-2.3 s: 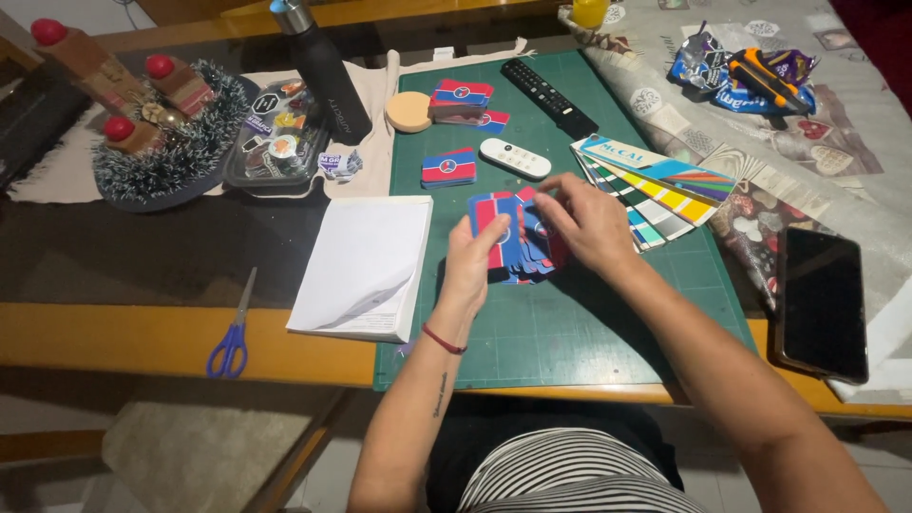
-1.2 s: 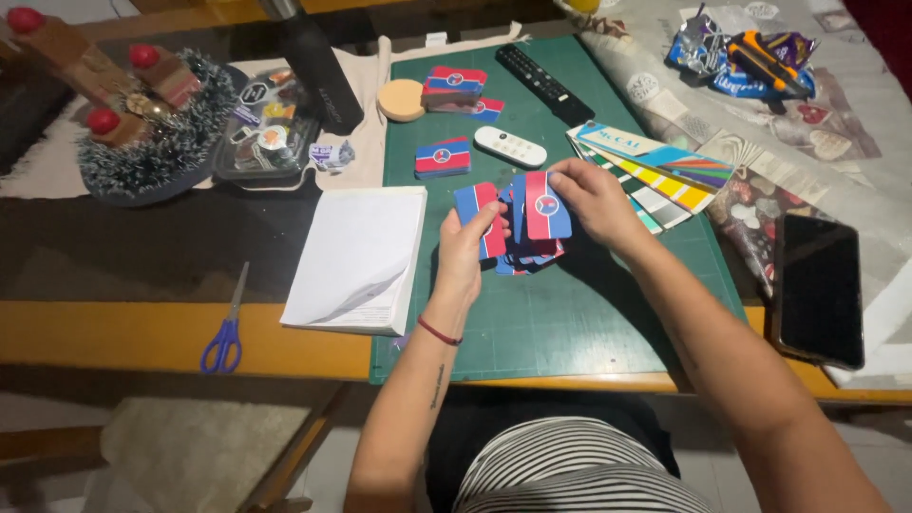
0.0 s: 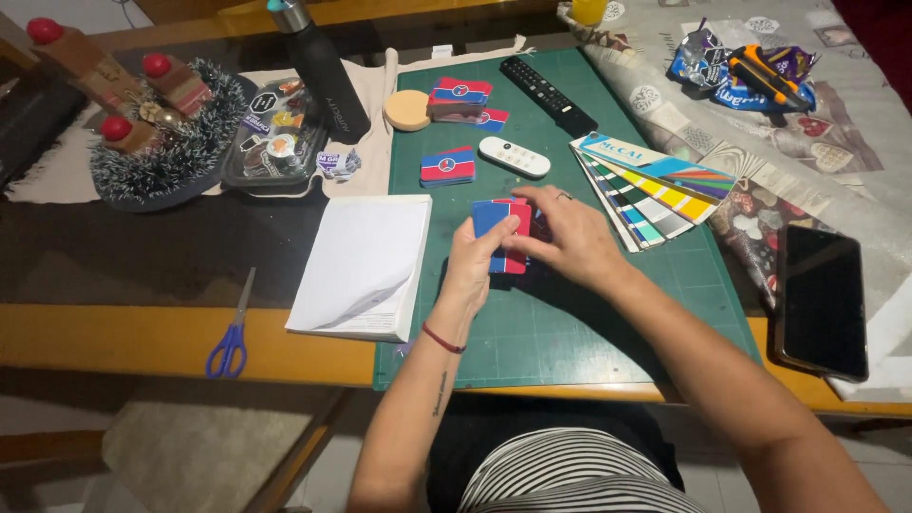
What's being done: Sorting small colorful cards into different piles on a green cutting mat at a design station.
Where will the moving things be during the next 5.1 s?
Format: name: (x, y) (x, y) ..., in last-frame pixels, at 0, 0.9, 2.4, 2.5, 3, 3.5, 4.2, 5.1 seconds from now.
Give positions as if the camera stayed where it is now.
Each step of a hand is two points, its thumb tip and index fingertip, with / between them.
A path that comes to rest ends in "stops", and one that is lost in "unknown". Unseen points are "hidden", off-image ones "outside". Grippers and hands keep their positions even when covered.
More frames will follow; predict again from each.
deck of red and blue cards: (499, 235) (493, 232) (499, 235) (498, 235) (476, 230) stops
red and blue card: hidden (534, 205) (540, 203) (538, 205) (547, 205) (546, 235) hidden hidden
left hand: (521, 215)/(510, 220) (507, 209)/(508, 215) (516, 215)/(515, 213) (517, 219)/(514, 214) (499, 212)/(489, 206) (494, 211)/(484, 202) (502, 213)/(491, 205) (470, 207)/(483, 207)
right hand: (506, 242)/(512, 192) (538, 191)/(540, 216) (539, 190)/(536, 190) (537, 192)/(534, 191) (539, 197)/(537, 180) (530, 203)/(540, 179) (548, 186)/(538, 170) (528, 229)/(540, 208)

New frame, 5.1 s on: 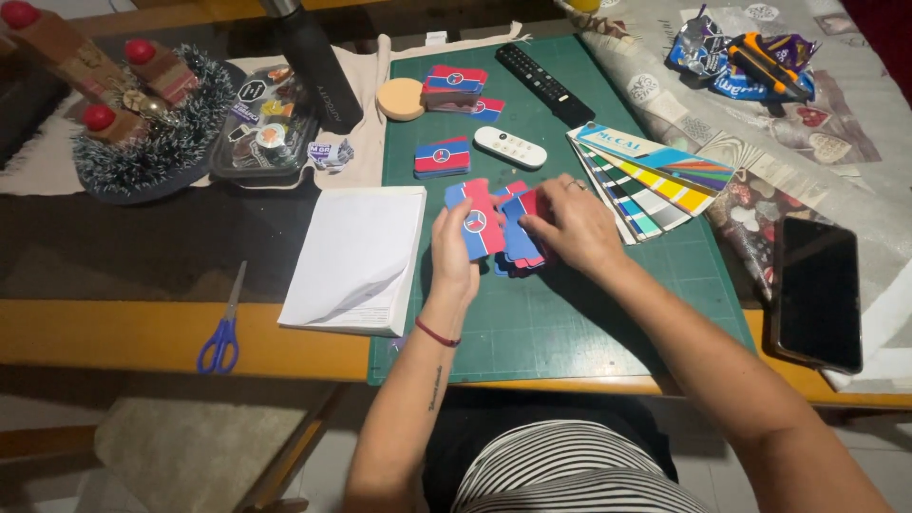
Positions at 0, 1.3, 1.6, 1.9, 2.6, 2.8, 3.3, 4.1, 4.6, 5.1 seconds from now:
deck of red and blue cards: (475, 221) (479, 219) (490, 225) (492, 231) (473, 218) (473, 219) (477, 223) (480, 228) (481, 222) (494, 228)
red and blue card: hidden hidden hidden hidden hidden hidden hidden (528, 197) (529, 217) hidden
left hand: (467, 200)/(480, 199) (489, 199)/(489, 196) (510, 205)/(498, 203) (503, 205)/(503, 208) (470, 196)/(479, 191) (476, 199)/(478, 195) (493, 199)/(482, 197) (476, 198)/(484, 202) (473, 199)/(485, 198) (510, 203)/(504, 208)
right hand: (525, 222)/(538, 200) (527, 231)/(528, 180) (505, 231)/(512, 187) (512, 220)/(526, 194) (529, 197)/(533, 210) (525, 201)/(542, 212) (532, 212)/(558, 230) (528, 195)/(532, 198) (535, 216)/(556, 214) (506, 236)/(527, 213)

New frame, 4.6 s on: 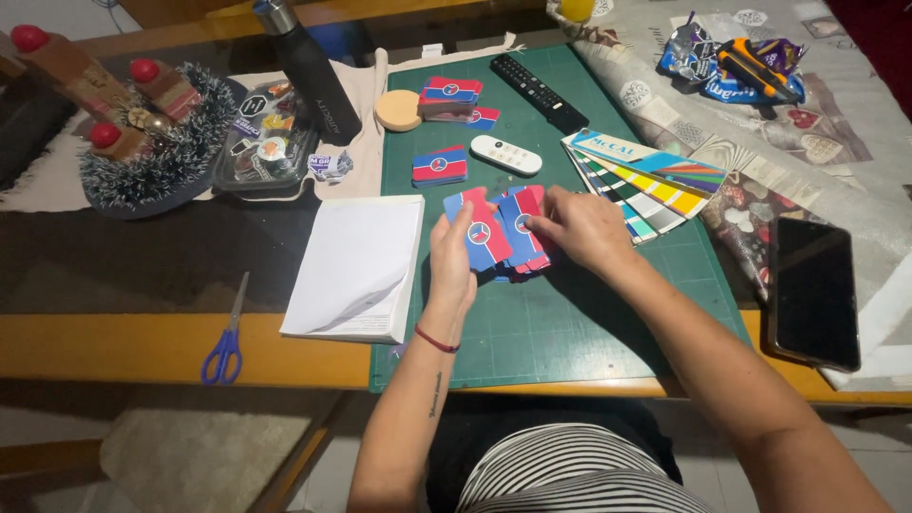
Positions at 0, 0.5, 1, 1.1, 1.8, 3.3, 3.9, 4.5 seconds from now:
red and blue card: hidden hidden hidden hidden hidden hidden (510, 211) (524, 226)
left hand: (469, 205)/(481, 205) (504, 209)/(499, 214) (487, 212)/(488, 211) (478, 210)/(481, 209) (500, 213)/(494, 210) (492, 207)/(494, 208) (490, 214)/(476, 211) (493, 209)/(486, 208)
right hand: (531, 221)/(552, 219) (502, 241)/(522, 218) (520, 205)/(521, 210) (520, 203)/(519, 195) (494, 250)/(502, 193) (524, 209)/(524, 180) (507, 224)/(521, 207) (529, 215)/(534, 181)

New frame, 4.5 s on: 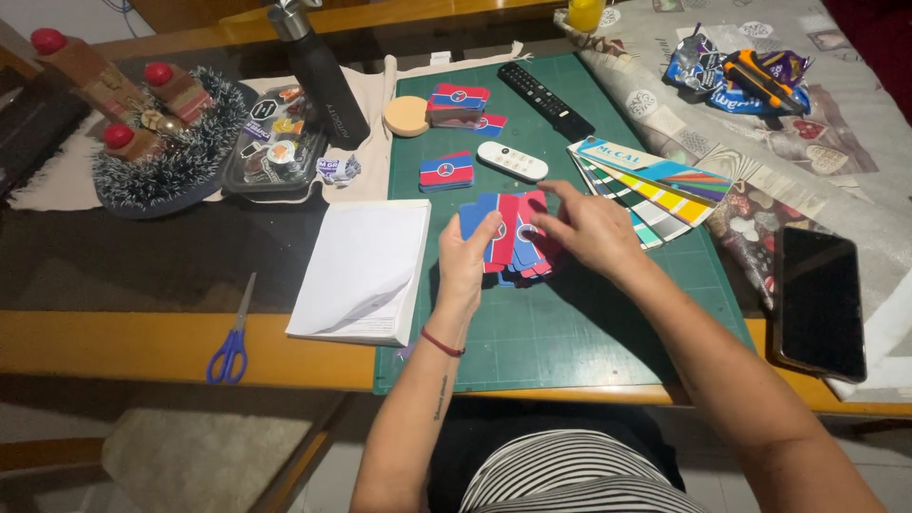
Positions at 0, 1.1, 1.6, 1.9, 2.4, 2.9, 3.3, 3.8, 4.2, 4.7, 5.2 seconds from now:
red and blue card: hidden hidden (507, 238) (516, 221) (528, 230) hidden hidden hidden hidden hidden hidden
red and blue card: hidden hidden hidden hidden hidden (511, 237) (531, 219) hidden hidden hidden hidden
red and blue card: hidden hidden hidden hidden hidden hidden hidden hidden (507, 234) (533, 216) (532, 226)
left hand: (500, 213)/(492, 212) (492, 212)/(498, 215) (505, 211)/(511, 224) (498, 214)/(508, 219) (484, 208)/(487, 212) (511, 217)/(503, 216) (476, 209)/(486, 209) (493, 211)/(496, 215) (510, 215)/(506, 214) (503, 216)/(495, 214) (485, 210)/(492, 210)
right hand: (535, 221)/(540, 187) (531, 202)/(534, 188) (509, 243)/(517, 211) (519, 223)/(523, 198) (534, 226)/(537, 194) (521, 218)/(517, 216) (537, 197)/(534, 199) (531, 199)/(530, 186) (511, 231)/(522, 213) (532, 202)/(531, 208) (532, 215)/(557, 220)

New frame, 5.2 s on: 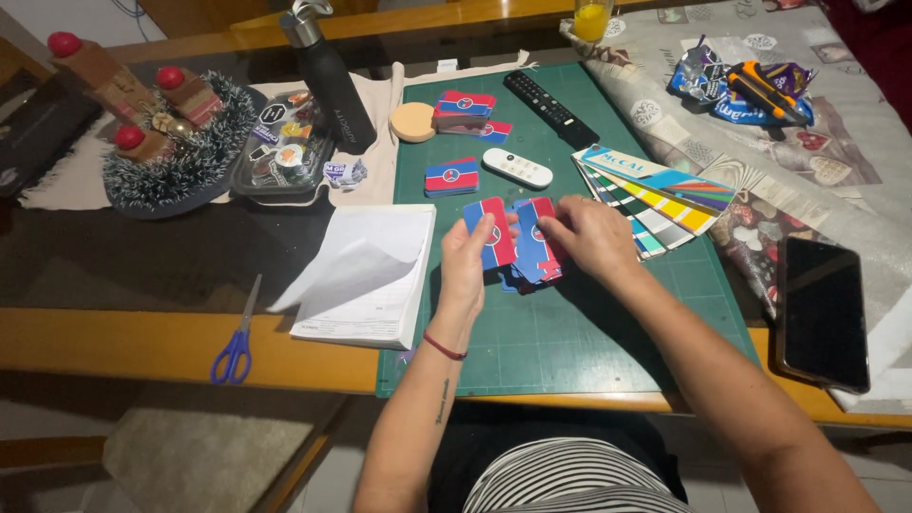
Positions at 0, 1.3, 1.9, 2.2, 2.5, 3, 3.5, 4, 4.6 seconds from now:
left hand: (491, 216)/(498, 216) (492, 213)/(495, 214) (517, 224)/(505, 215) (519, 228)/(501, 212) (519, 228)/(500, 211) (488, 214)/(489, 214) (494, 215)/(500, 217) stops
right hand: (537, 221)/(562, 227) (555, 200)/(549, 190) (539, 209)/(541, 196) (530, 216)/(536, 216) (526, 215)/(524, 213) (536, 211)/(531, 191) (542, 210)/(540, 192) (530, 219)/(532, 207) (537, 211)/(540, 195)

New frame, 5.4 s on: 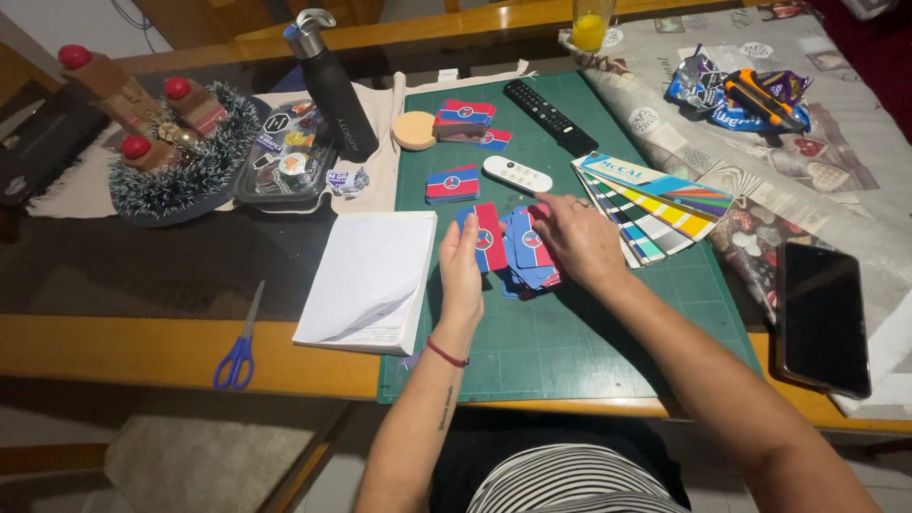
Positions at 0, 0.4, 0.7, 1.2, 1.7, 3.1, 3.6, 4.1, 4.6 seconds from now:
deck of red and blue cards: (482, 238) (506, 242) hidden hidden hidden hidden hidden hidden hidden
loose pile of red and blue cards: (532, 254) (532, 254) (532, 254) (515, 254) (510, 253) (470, 277) (477, 259) (502, 270) (504, 263)
left hand: (478, 215)/(463, 219) (498, 227)/(521, 217) (494, 222)/(485, 199) (512, 224)/(489, 210) (514, 219)/(495, 206) (492, 207)/(497, 203) (574, 293)/(517, 199) (550, 298)/(536, 207) (566, 304)/(532, 212)
right hand: (537, 227)/(538, 199) (518, 242)/(528, 236) (536, 233)/(556, 233) (526, 225)/(533, 201) (533, 216)/(530, 203) (520, 299)/(493, 218) (498, 186)/(503, 185) (518, 226)/(529, 233) (515, 216)/(517, 221)

